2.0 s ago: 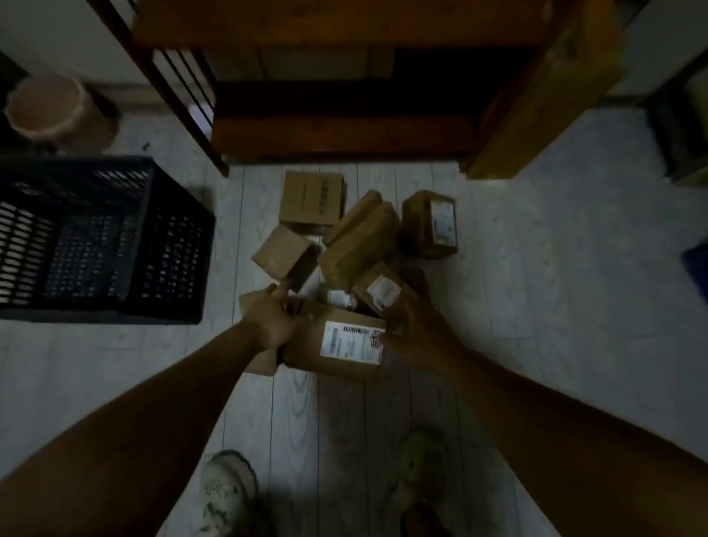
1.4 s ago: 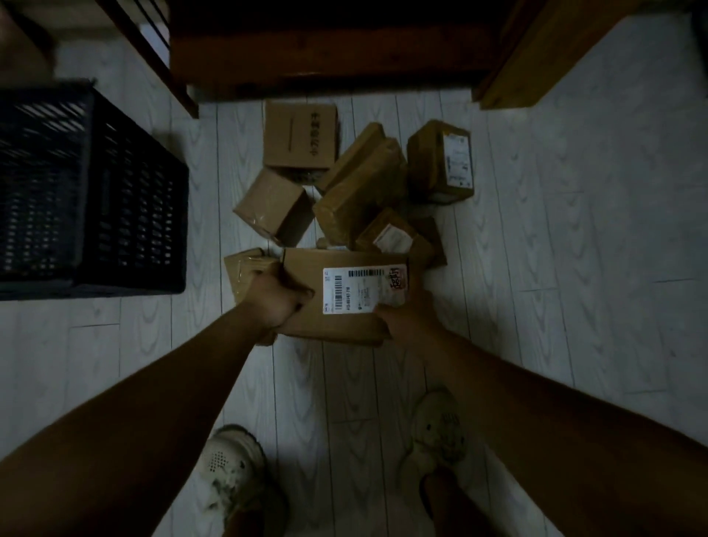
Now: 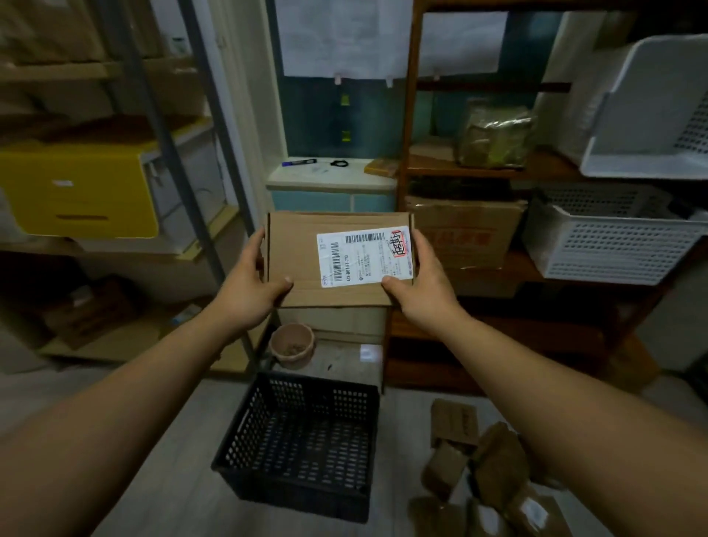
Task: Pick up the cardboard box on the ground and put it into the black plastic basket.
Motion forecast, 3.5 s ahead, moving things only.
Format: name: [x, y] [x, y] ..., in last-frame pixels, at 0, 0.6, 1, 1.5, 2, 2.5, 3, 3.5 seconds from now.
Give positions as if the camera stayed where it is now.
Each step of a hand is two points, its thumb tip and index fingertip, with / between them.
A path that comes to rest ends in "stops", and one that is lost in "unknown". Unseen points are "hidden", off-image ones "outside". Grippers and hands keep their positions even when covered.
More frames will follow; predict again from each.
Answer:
flat cardboard box with barcode label and red stamp: [340, 259] [304, 298] [283, 350] [292, 413] [295, 425] stops
left hand: [291, 275]/[259, 220] [271, 306]/[262, 271] [258, 357]/[259, 329] [273, 422]/[270, 401] [279, 437]/[282, 420] [279, 441]/[283, 421] [279, 428]/[280, 411] [250, 390]/[256, 378]
right hand: [385, 278]/[407, 224] [332, 312]/[346, 282] [302, 359]/[313, 340] [305, 424]/[317, 408] [305, 438]/[317, 419] [298, 439]/[312, 419] [299, 432]/[313, 414] [306, 400]/[318, 396]

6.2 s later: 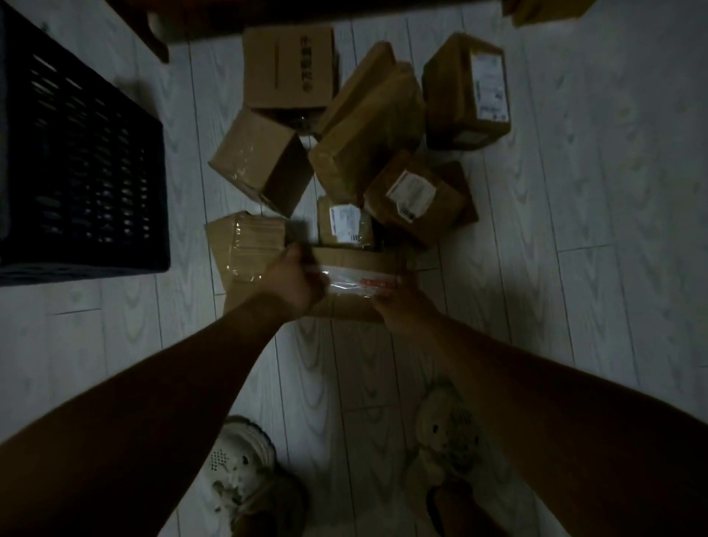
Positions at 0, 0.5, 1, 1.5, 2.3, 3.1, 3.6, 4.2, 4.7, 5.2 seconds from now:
cardboard box with white and red tape: [350, 283] [355, 286] hidden hidden hidden hidden hidden outside outside outside
right hand: [374, 297]/[386, 282] [389, 300]/[397, 283] unknown

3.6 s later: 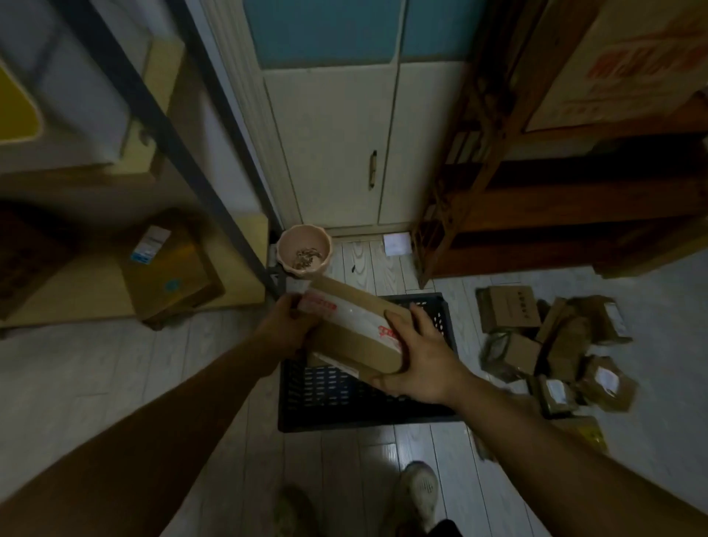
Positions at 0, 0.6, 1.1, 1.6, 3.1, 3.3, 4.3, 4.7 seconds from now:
cardboard box with white and red tape: [353, 328] [352, 349] [336, 340] stops
left hand: [324, 307]/[310, 296] [340, 360]/[326, 335] [330, 358]/[320, 337] [330, 360]/[315, 336] outside outside outside outside
right hand: [374, 385]/[388, 306] [371, 369]/[368, 337] [352, 353]/[346, 336] [348, 359]/[344, 331] unknown

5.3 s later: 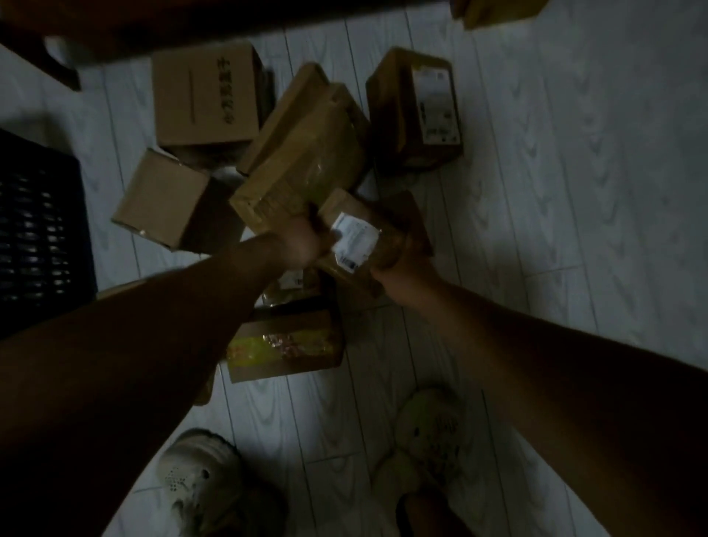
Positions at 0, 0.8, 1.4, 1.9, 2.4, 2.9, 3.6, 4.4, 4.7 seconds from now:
small cardboard box with torn white label: [358, 240] hidden hidden hidden hidden hidden outside outside outside

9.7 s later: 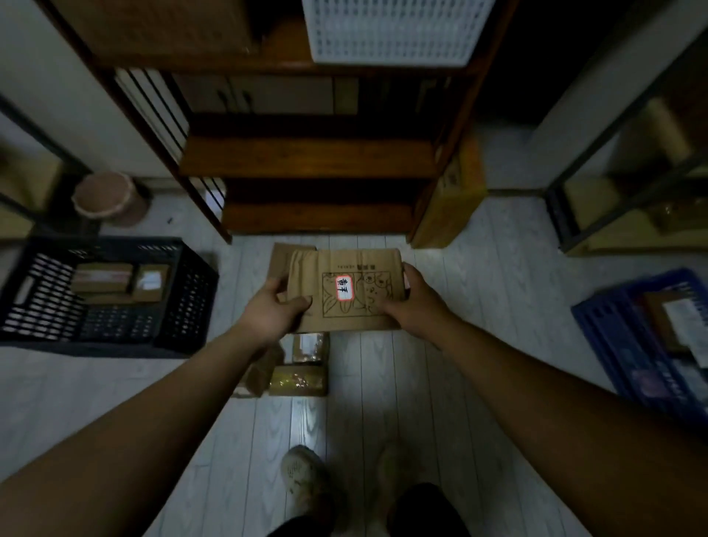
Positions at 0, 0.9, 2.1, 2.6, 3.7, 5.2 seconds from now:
printed cardboard box with small red-bordered sticker: [346, 289] outside outside [43, 264] [159, 291] outside
left hand: [307, 295]/[294, 273] outside outside [38, 264]/[58, 249] [141, 302]/[150, 286] outside
right hand: [376, 302]/[390, 262] outside outside [35, 295]/[52, 262] [167, 309]/[168, 290] outside

